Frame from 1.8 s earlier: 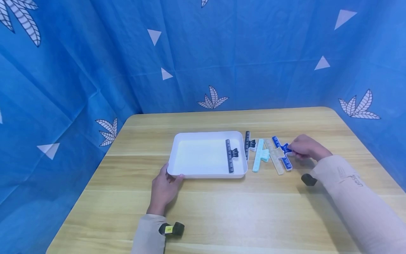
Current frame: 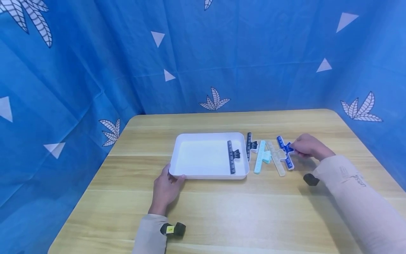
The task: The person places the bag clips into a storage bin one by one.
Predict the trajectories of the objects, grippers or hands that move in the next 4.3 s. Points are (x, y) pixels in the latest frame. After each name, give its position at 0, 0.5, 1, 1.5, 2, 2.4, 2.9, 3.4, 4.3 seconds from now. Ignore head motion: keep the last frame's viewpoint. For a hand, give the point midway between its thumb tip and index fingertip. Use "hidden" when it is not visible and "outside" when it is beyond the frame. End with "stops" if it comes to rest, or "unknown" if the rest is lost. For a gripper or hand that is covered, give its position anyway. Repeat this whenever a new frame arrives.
dark blue bag clip with white lettering: (287, 152) (287, 150) (288, 149) (290, 148) (289, 147) (287, 147) (284, 147) (281, 146) (279, 146)
right hand: (291, 150) (292, 148) (293, 147) (295, 145) (293, 145) (291, 144) (288, 144) (286, 144) (283, 143)

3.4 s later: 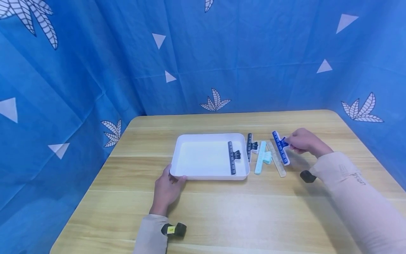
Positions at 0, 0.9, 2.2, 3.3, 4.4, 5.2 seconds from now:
dark blue bag clip with white lettering: (282, 147) (279, 146) (275, 145) (273, 145) (269, 141) (266, 143)
right hand: (286, 144) (283, 143) (279, 142) (278, 142) (272, 139) (269, 139)

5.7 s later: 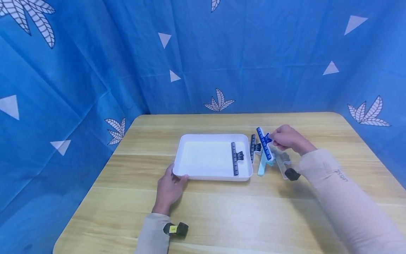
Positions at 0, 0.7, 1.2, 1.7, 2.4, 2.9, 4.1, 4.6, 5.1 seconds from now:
dark blue bag clip with white lettering: (265, 143) (261, 143) (258, 144) (255, 144) (252, 145) (249, 145) (245, 146) (244, 148) (242, 148)
right hand: (268, 140) (264, 141) (262, 141) (258, 141) (256, 141) (253, 142) (249, 144) stops

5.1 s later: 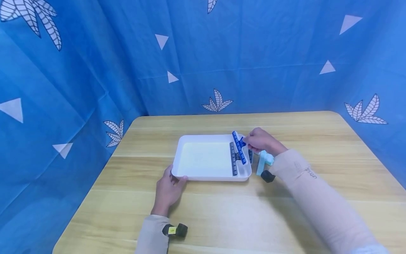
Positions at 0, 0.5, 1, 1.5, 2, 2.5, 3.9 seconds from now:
dark blue bag clip with white lettering: (240, 147) (239, 148) (237, 149) (235, 149) (233, 151) (232, 152) (231, 153)
right hand: (243, 143) (242, 145) (240, 146) (238, 147) (236, 149) stops

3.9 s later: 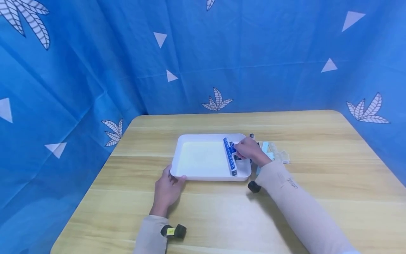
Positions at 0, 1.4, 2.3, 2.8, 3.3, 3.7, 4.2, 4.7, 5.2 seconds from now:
dark blue bag clip with white lettering: (230, 153) (230, 155) (227, 156) (224, 156) (222, 157) stops
right hand: (234, 150) (234, 152) (233, 154) (228, 152) (228, 155) (227, 153) (228, 153) (240, 147) (259, 146)

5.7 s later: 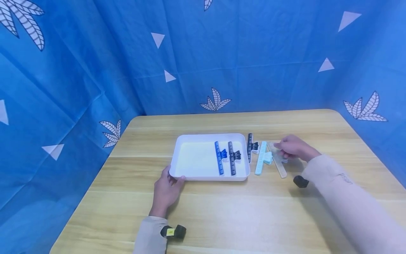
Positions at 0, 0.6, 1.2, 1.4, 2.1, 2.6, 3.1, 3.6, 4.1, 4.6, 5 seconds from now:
clear plastic bag clip: (278, 159) (278, 159) (278, 160) (278, 159) (282, 158) (280, 156) (278, 154) (276, 153) (274, 151) (272, 151) (269, 149)
right hand: (275, 149) (283, 155) (283, 157) (284, 157) (286, 156) (284, 152) (282, 150) (279, 149) (277, 148) (274, 146) (271, 145)

